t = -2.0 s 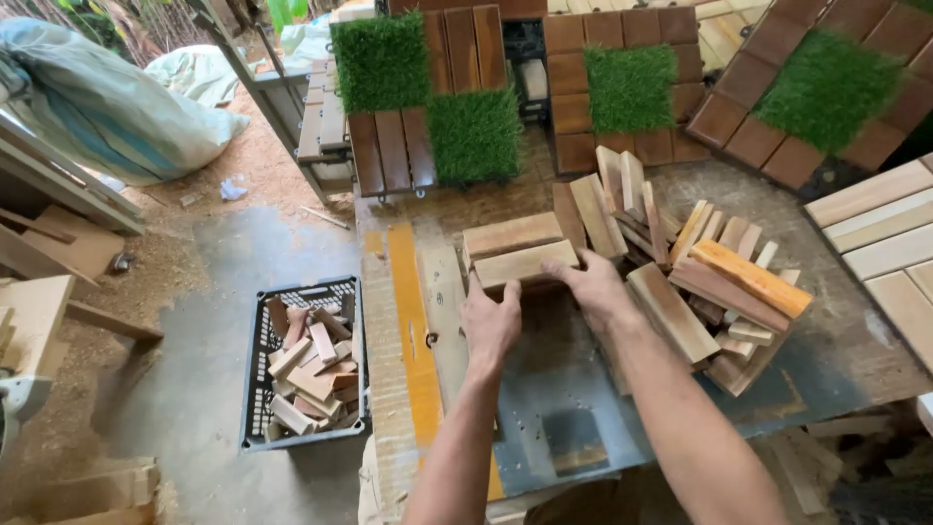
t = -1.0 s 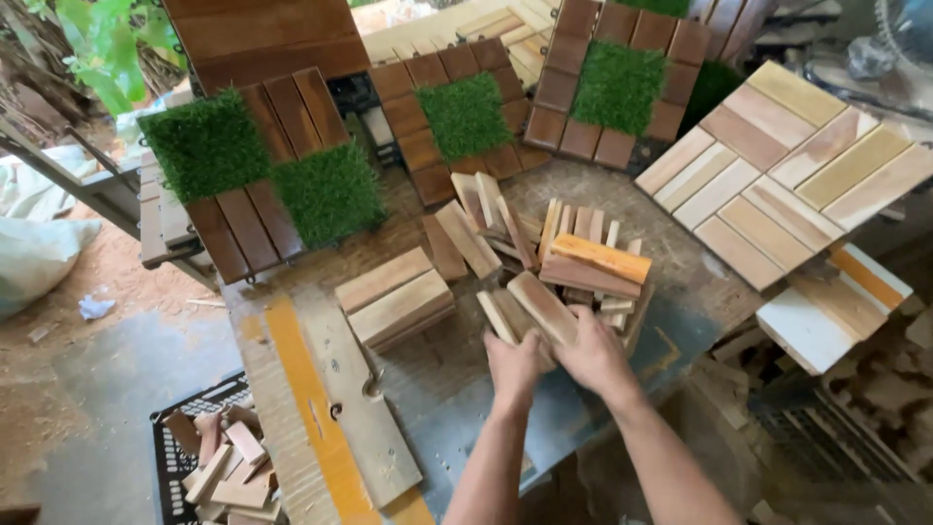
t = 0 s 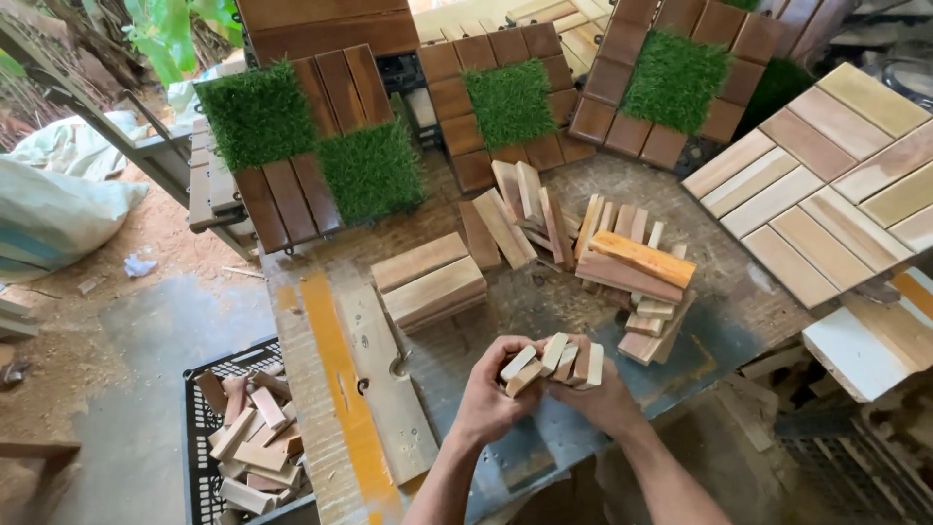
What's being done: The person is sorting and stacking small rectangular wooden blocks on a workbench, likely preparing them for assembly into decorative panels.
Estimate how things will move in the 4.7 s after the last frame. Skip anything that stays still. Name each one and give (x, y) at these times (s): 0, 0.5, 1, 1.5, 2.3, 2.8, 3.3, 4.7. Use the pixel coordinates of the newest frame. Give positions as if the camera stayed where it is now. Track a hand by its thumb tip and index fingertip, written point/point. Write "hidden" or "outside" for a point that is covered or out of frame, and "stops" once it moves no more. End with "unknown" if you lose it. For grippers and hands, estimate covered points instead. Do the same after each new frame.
stack of wooden slats with reddish patch on top: (553, 365) (552, 378) (541, 377) (543, 385) (536, 389) (520, 383) (456, 323) (454, 318)
stack of wooden slats with orange top: (637, 271) (637, 271) (637, 271) (637, 271) (637, 271) (637, 271) (637, 271) (678, 326)
left hand: (539, 382)/(538, 351) (548, 417)/(506, 341) (556, 423)/(509, 336) (580, 405)/(495, 343) (528, 444)/(477, 381) (503, 418)/(443, 373) (446, 341)/(403, 352) (692, 301)/(641, 264)
right hand: (544, 385)/(547, 345) (541, 408)/(544, 354) (533, 419)/(536, 359) (530, 412)/(534, 361) (581, 414)/(551, 340) (553, 402)/(556, 325) (473, 313)/(496, 318) (686, 331)/(674, 327)

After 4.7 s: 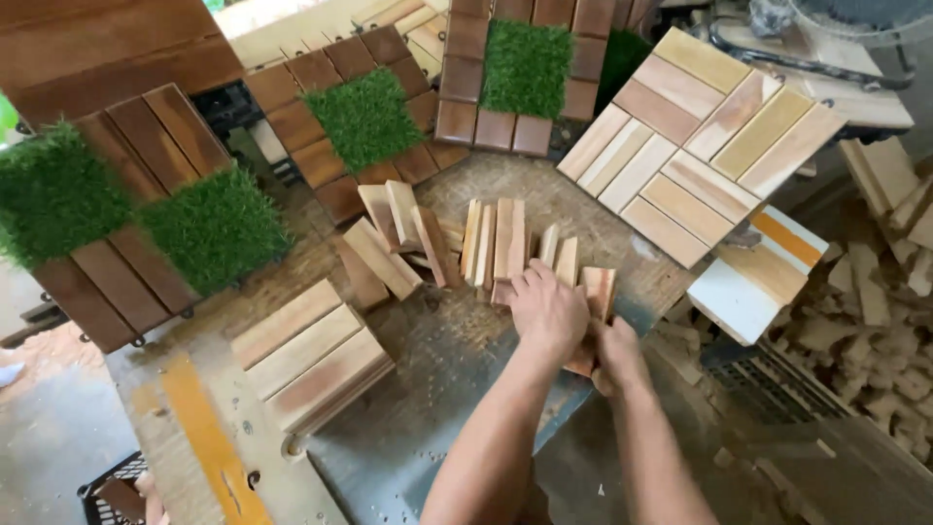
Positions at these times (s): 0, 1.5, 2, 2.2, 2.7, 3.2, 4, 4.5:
stack of wooden slats with orange top: (576, 324) (470, 405) (464, 409) (469, 421) (473, 431) (461, 433) (446, 481) (452, 432)
left hand: (588, 290)/(534, 263) (482, 435)/(440, 356) (479, 431)/(445, 397) (494, 473)/(444, 371) (491, 476)/(453, 405) (490, 476)/(405, 408) outside/(405, 464) (471, 484)/(383, 437)
right hand: (589, 321)/(579, 317) (491, 407)/(493, 371) (477, 435)/(471, 380) (481, 452)/(472, 380) (486, 457)/(473, 401) (468, 460)/(465, 394) (468, 486)/(433, 425) (483, 454)/(469, 362)

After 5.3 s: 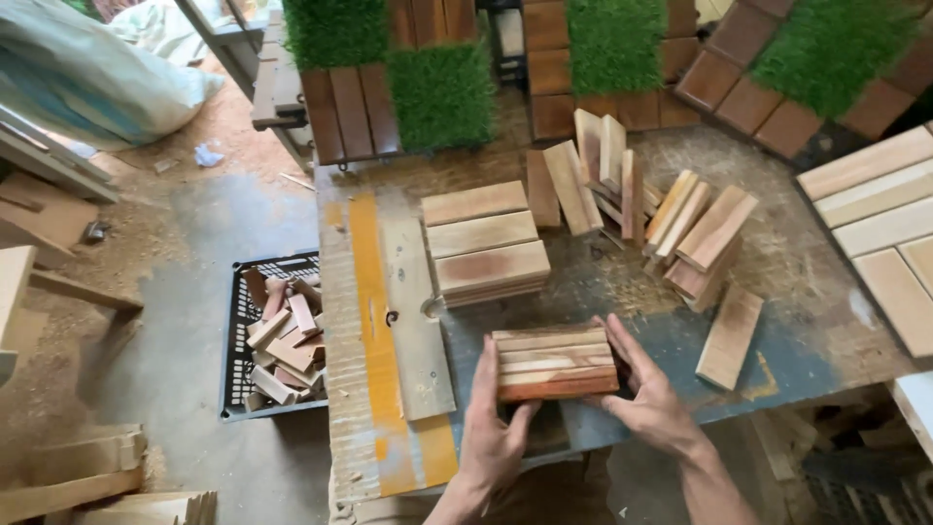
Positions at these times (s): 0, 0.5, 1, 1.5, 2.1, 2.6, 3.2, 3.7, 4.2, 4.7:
stack of wooden slats with orange top: (555, 363) (501, 313) (495, 304) stops
stack of wooden slats with pinkish top: (700, 227) (700, 227) (700, 227) (712, 224) (712, 246) (734, 280) (738, 291) (717, 294) (759, 272) (668, 309)
left hand: (530, 402)/(488, 339) (486, 322)/(436, 314) (505, 355)/(440, 323) (674, 240)/(680, 185) (705, 259)/(661, 218) (733, 279)/(706, 272) (680, 286)/(674, 266) (716, 307)/(662, 262) (718, 313)/(727, 245) (669, 346)/(662, 265)
right hand: (594, 395)/(609, 316) (528, 300)/(561, 284) (668, 327)/(706, 302) (724, 258)/(771, 230) (730, 274)/(776, 253) (752, 310)/(765, 293) (738, 316)/(777, 282) (717, 292)/(738, 280) (707, 316)/(781, 266) (650, 343)/(672, 294)

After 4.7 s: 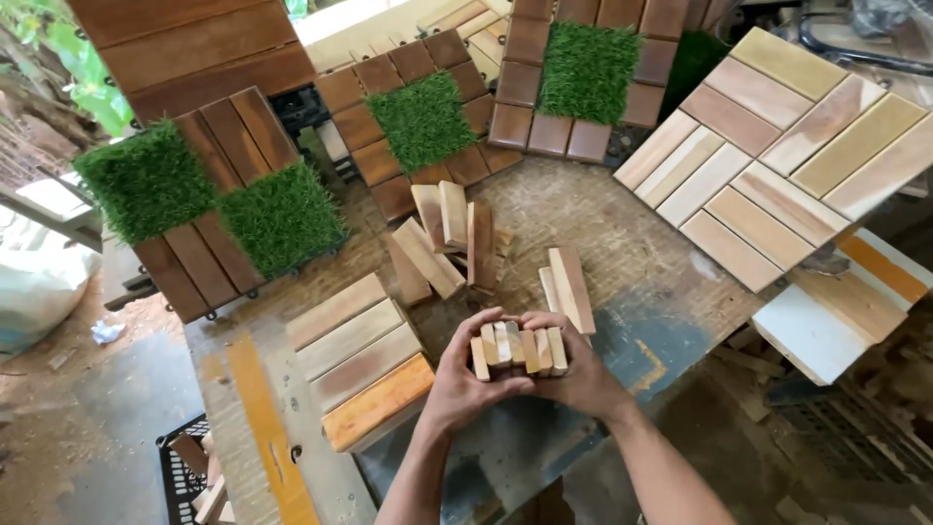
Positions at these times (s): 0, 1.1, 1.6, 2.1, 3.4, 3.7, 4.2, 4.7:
stack of wooden slats with pinkish top: (518, 350) (526, 344) (536, 342) (502, 414) (386, 450) (379, 443) (386, 439) (386, 439)
left hand: (529, 385)/(502, 310) (565, 371)/(474, 319) (572, 360)/(501, 315) (508, 464)/(443, 391) (374, 469)/(352, 460) (369, 458)/(344, 449) (446, 476)/(378, 448) (508, 402)/(475, 361)
right hand: (521, 384)/(526, 330) (523, 387)/(523, 332) (546, 415)/(522, 324) (565, 421)/(494, 351) (424, 415)/(452, 371) (412, 407)/(448, 350) (538, 327)/(575, 296) (555, 319)/(566, 289)

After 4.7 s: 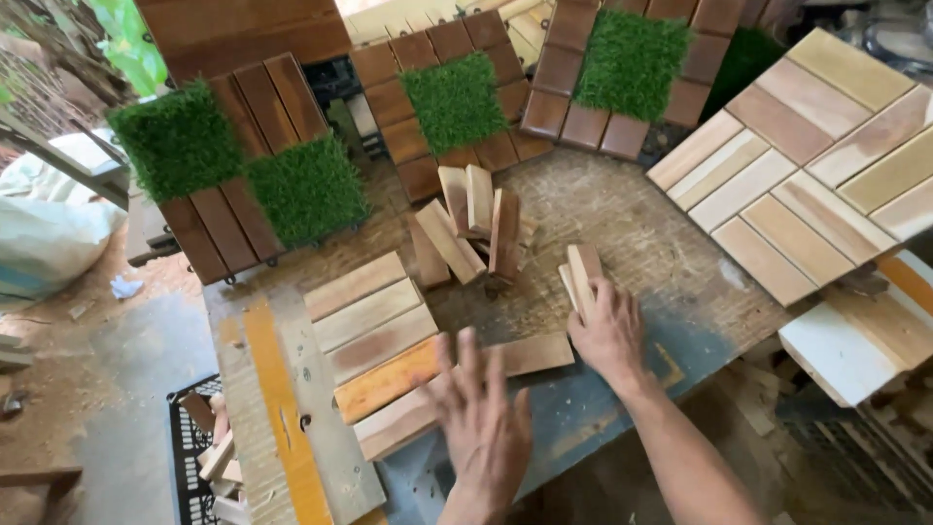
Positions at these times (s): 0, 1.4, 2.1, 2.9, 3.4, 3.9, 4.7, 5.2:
stack of wooden slats with dark reddish top: (585, 281) (494, 320) (448, 298) (438, 283) (568, 297) (575, 319) (572, 343) (589, 345)
left hand: (526, 395)/(497, 351) (524, 312)/(483, 297) (488, 290)/(438, 264) (489, 275)/(457, 277) (580, 331)/(552, 284) (591, 347)/(554, 300) (626, 373)/(517, 319) (605, 386)/(503, 322)
right hand: (578, 316)/(592, 287) (492, 257)/(528, 243) (455, 219)/(489, 201) (474, 278)/(480, 233) (564, 335)/(564, 260) (572, 345)/(572, 305) (605, 380)/(575, 358) (619, 392)/(583, 304)

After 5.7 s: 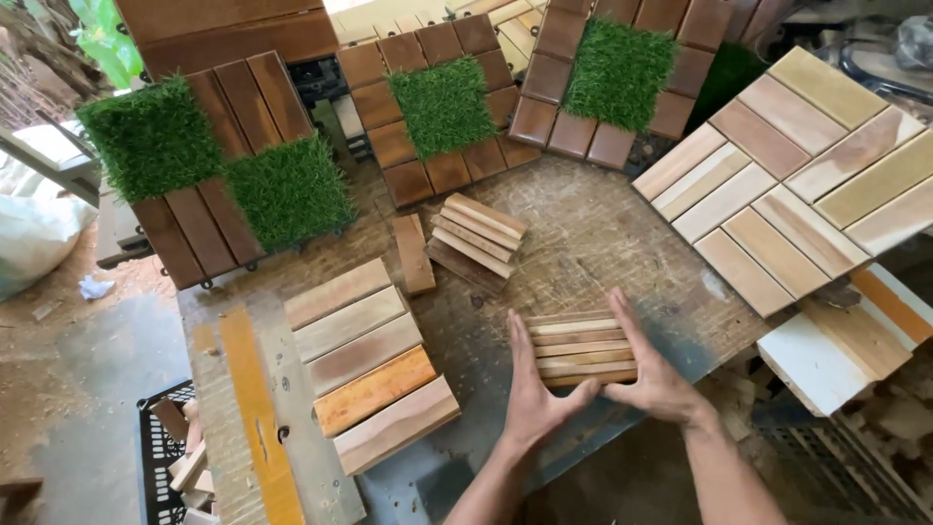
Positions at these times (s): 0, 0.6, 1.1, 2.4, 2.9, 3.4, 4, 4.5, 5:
stack of wooden slats with dark reddish top: (580, 349) (581, 343) (463, 480) (456, 434) stops
bunch of tan wooden slats: (475, 241) (475, 241) (475, 241) (468, 223) (514, 227) (512, 258) (570, 283) (594, 295) (586, 326)
single brown wooden slat: (414, 254) (414, 254) (414, 254) (404, 228) (440, 225) (476, 241) hidden hidden hidden
left hand: (595, 383)/(516, 316) (566, 381)/(513, 313) outside/(372, 494) (446, 253)/(425, 223) (442, 253)/(423, 240) (515, 262)/(522, 253) (580, 326)/(559, 257) (611, 340)/(557, 257) (612, 358)/(559, 282)
right hand: (588, 388)/(608, 293) (604, 380)/(605, 294) (495, 500)/(504, 416) (460, 263)/(488, 195) (502, 263)/(539, 225) (500, 263)/(534, 238) (538, 312)/(562, 260) (564, 333)/(579, 277) (583, 391)/(585, 285)

